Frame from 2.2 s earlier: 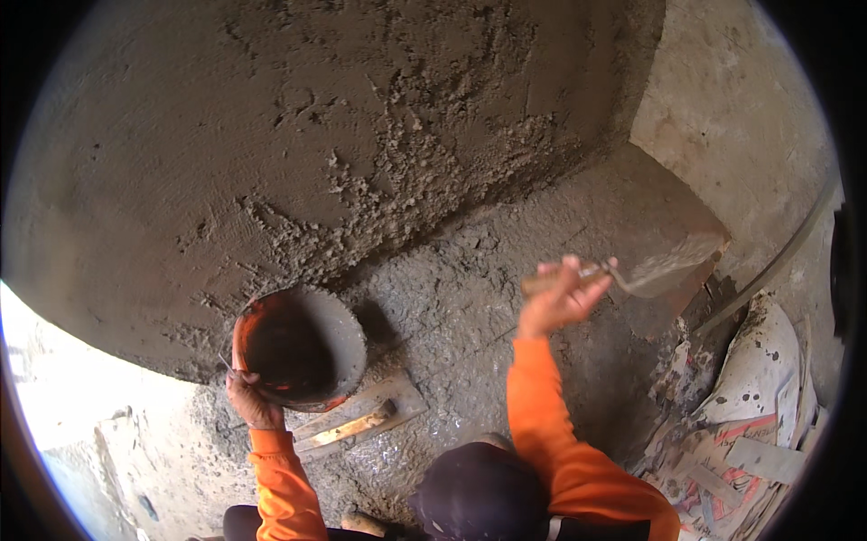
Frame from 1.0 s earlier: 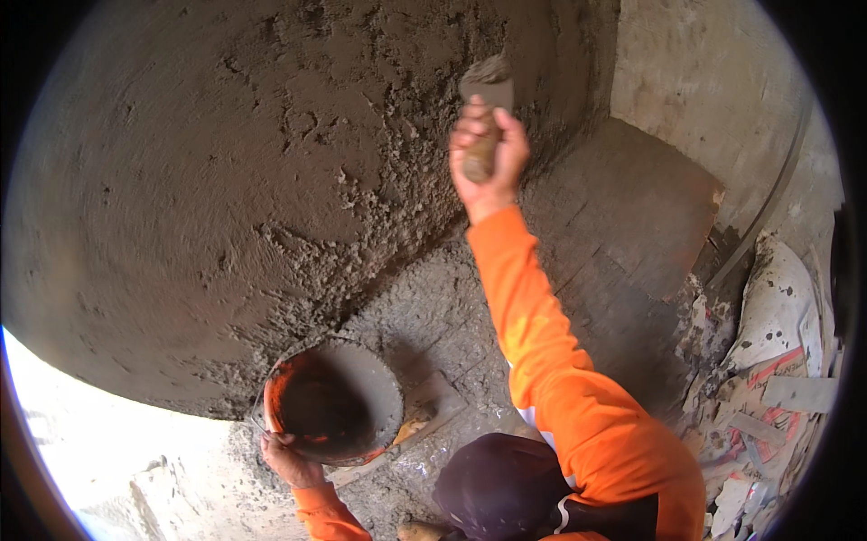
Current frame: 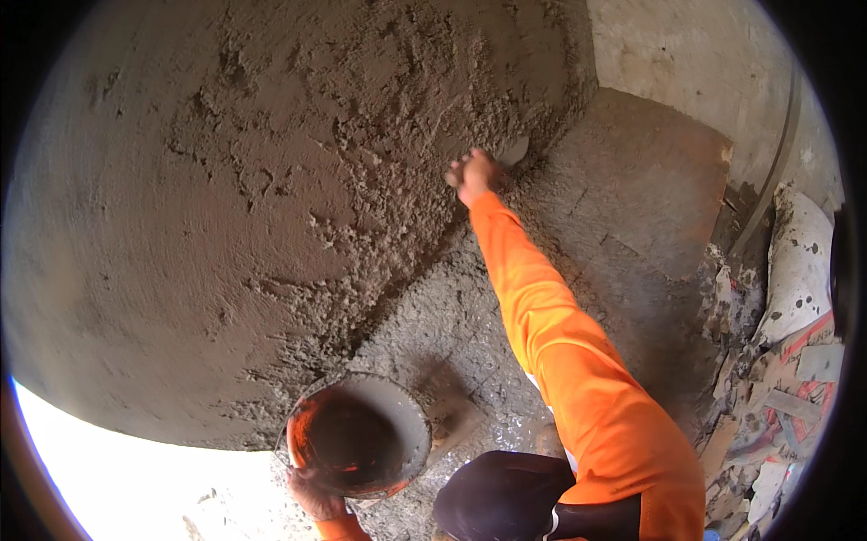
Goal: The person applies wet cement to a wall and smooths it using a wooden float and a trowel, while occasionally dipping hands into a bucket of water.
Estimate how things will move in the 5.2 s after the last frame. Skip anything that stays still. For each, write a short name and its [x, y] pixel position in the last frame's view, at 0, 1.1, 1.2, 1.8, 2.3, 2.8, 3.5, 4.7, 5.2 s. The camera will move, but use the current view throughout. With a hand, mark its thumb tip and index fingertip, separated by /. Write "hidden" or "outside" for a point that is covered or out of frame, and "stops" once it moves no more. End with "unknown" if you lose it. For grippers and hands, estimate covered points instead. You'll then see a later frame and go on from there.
cement-coated orange bucket: [358, 436] [354, 428] [361, 422] [363, 425] [363, 423] [357, 429] [340, 422] [337, 410] [282, 499]
pointed metal trowel with wooden handle: [501, 157] [539, 189] [537, 180] [527, 96] [564, 237] [379, 387] [392, 426] [381, 397] [636, 221]
left hand: [299, 465]/[303, 462] [298, 470]/[296, 455] [300, 465]/[299, 446] [301, 462]/[303, 448] [297, 462]/[296, 455] [325, 438]/[324, 444] [312, 434]/[309, 447] [312, 418]/[301, 387] [253, 517]/[257, 511]
right hand: [473, 151]/[470, 152] [536, 236]/[536, 218] [516, 200]/[516, 198] [541, 113]/[520, 98] [569, 265]/[560, 244] [423, 414]/[417, 402] [436, 429]/[414, 408] [452, 409]/[415, 411] [530, 231]/[581, 205]

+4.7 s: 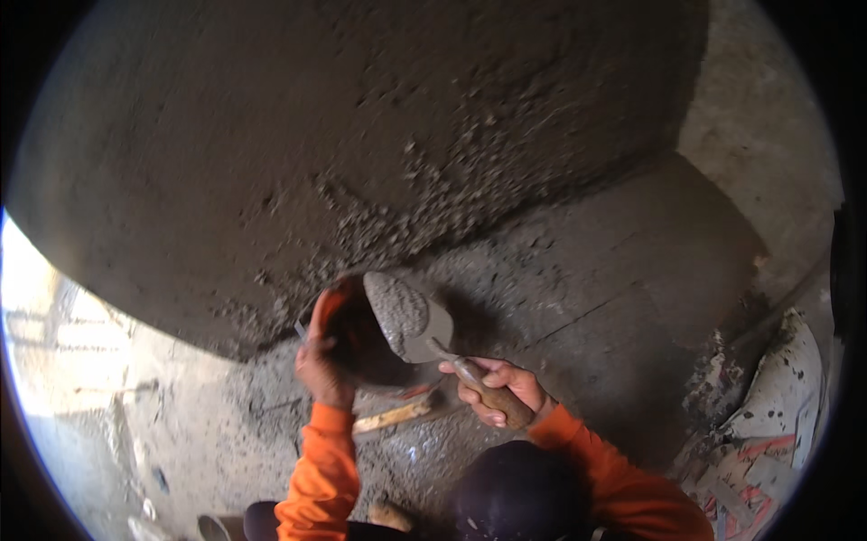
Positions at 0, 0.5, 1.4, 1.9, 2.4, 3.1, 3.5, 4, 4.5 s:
cement-coated orange bucket: [368, 335] [248, 409] [268, 483] [276, 480] stops
pointed metal trowel with wooden handle: [428, 338] [707, 278] [537, 339] [540, 312] [559, 298] [645, 174] [577, 324] [532, 298] [537, 308]
long wooden float: [386, 417] [386, 417] [386, 417] [386, 417] [386, 417] [401, 405] [333, 396] [272, 364] [356, 281]
left hand: [336, 335]/[335, 298] [205, 416]/[211, 410] [283, 520]/[293, 521] [223, 483]/[234, 488] [376, 412]/[386, 434] [375, 410]/[384, 414] [318, 402]/[324, 407] [290, 389]/[284, 383] [381, 347]/[360, 338]
right hand: [497, 375]/[454, 365] [626, 245]/[670, 245] [526, 355]/[525, 357] [540, 326]/[538, 330] [565, 320]/[553, 320] [627, 261]/[641, 246] [568, 349]/[568, 347] [519, 313]/[518, 320] [536, 334]/[538, 335]

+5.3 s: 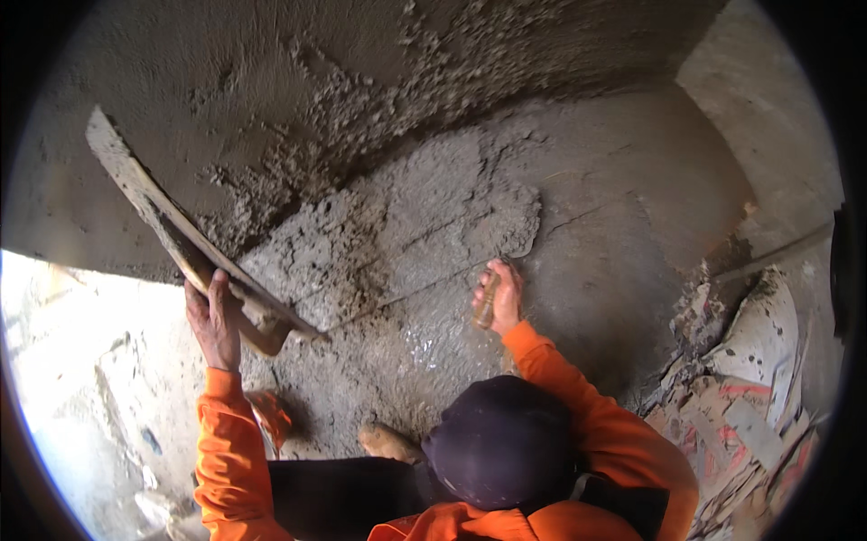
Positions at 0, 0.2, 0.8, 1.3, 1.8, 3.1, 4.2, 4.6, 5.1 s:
pointed metal trowel with wooden handle: [509, 241] [577, 218] [434, 153] [503, 74] outside [576, 236] [581, 210] [589, 230] [593, 245]
long wooden float: [201, 250] [189, 231] [140, 261] [182, 283] [146, 245] hidden outside outside hidden
left hand: [220, 271]/[221, 274] [210, 260]/[210, 265] [174, 282]/[175, 271] [191, 290]/[199, 305] [177, 290]/[172, 287] unknown
right hand: [499, 261]/[491, 264] [578, 256]/[565, 244] [468, 227]/[467, 195] [466, 58]/[465, 64] outside [579, 285]/[584, 278] [584, 264]/[587, 263] [587, 280]/[586, 274] [589, 289]/[585, 287]

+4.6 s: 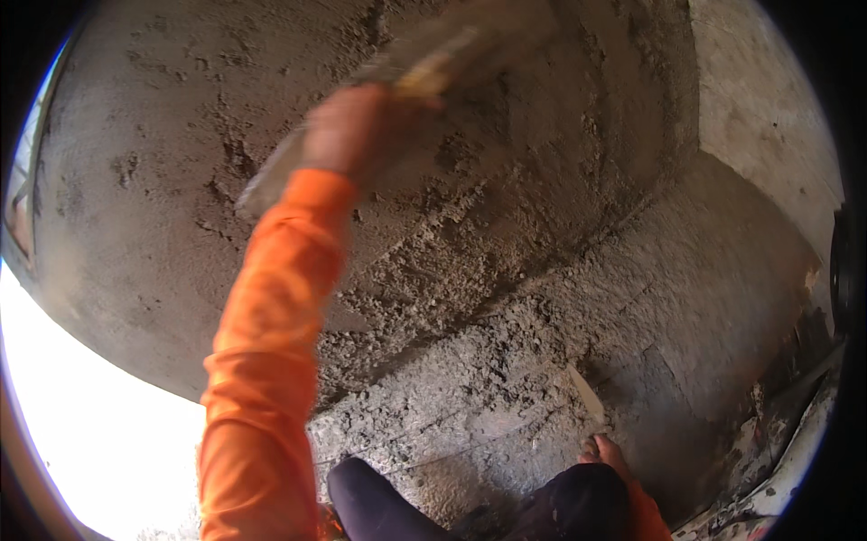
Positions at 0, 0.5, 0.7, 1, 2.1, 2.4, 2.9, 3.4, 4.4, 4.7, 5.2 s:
pointed metal trowel with wooden handle: [591, 403] [606, 411] [597, 407] [622, 410] [616, 401] stops
long wooden float: [400, 92] [345, 71] outside [477, 203] [334, 219] [516, 250] [354, 98] [477, 154] [538, 165] [481, 247] [487, 274]
left hand: [414, 130]/[375, 140] [317, 100]/[290, 112] outside [488, 219]/[454, 197] [271, 313]/[248, 287] [241, 352]/[221, 335] [166, 219]/[132, 193] unknown
right hand: [578, 456]/[586, 446] [589, 460]/[598, 452] [581, 456]/[590, 451] [600, 463]/[607, 455] [378, 267]/[396, 246] [525, 241]/[528, 240] [366, 50]/[423, 37] [520, 104]/[544, 109] [592, 130]/[601, 133] [512, 233]/[537, 231] [547, 255]/[546, 260]

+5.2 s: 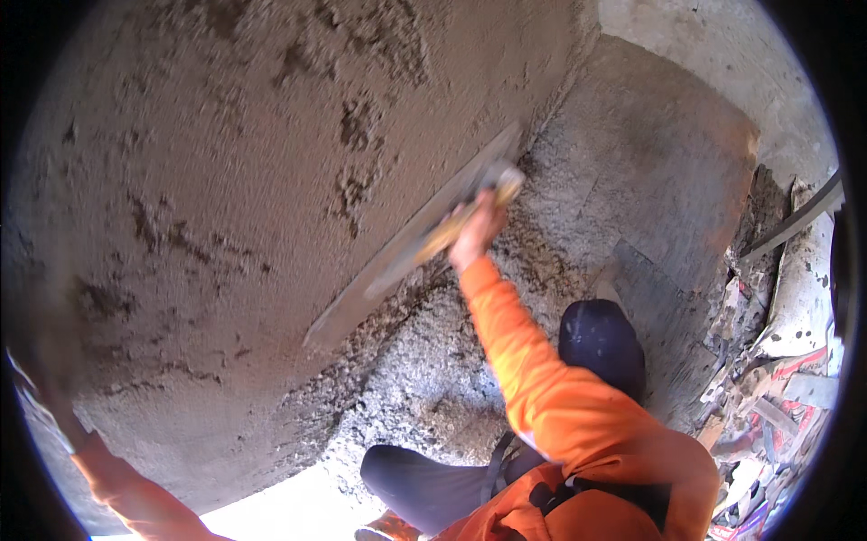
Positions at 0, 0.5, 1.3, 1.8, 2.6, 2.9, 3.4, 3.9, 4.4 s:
long wooden float: [427, 237] [456, 190] [193, 301] [348, 295] [361, 302] [403, 254] [313, 400] [173, 418] [284, 461]
right hand: [487, 191]/[484, 195] [516, 121]/[511, 128] [187, 248]/[196, 253] [380, 253]/[396, 229] [410, 257]/[413, 236] [456, 218]/[464, 204] [335, 385]/[334, 377] [102, 457]/[93, 422] [296, 471]/[284, 462]

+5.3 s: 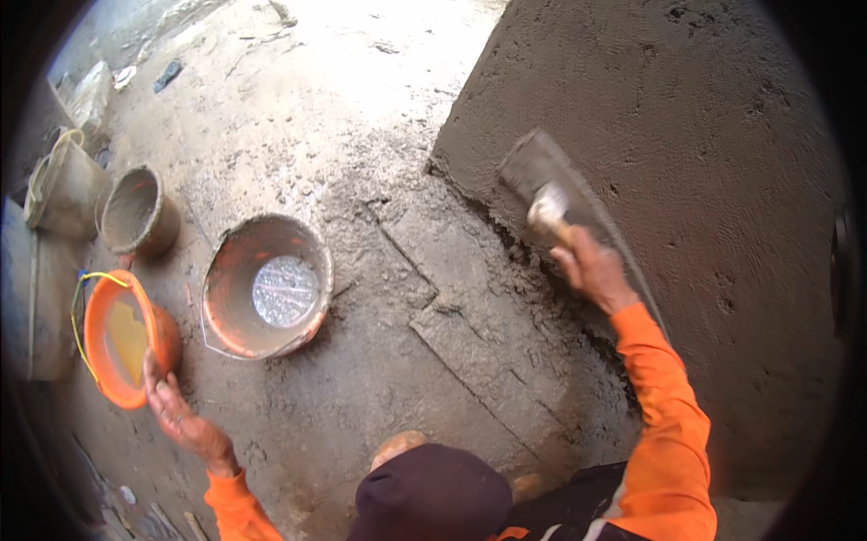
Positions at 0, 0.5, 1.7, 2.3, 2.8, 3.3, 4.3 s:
long wooden float: [576, 230] [562, 277] [765, 360] [660, 416] [564, 250] [729, 246] [563, 170]
left hand: [162, 387]/[153, 355] [193, 326]/[186, 278] [220, 374]/[163, 301] [106, 416]/[93, 384] [137, 409]/[133, 370] [153, 340]/[159, 302] [122, 366]/[125, 326]
right hand: [551, 248]/[562, 225] [529, 284]/[544, 270] [746, 384]/[760, 361] [643, 433]/[655, 425] [527, 262]/[547, 251] [711, 267]/[721, 247] [525, 187]/[542, 177]

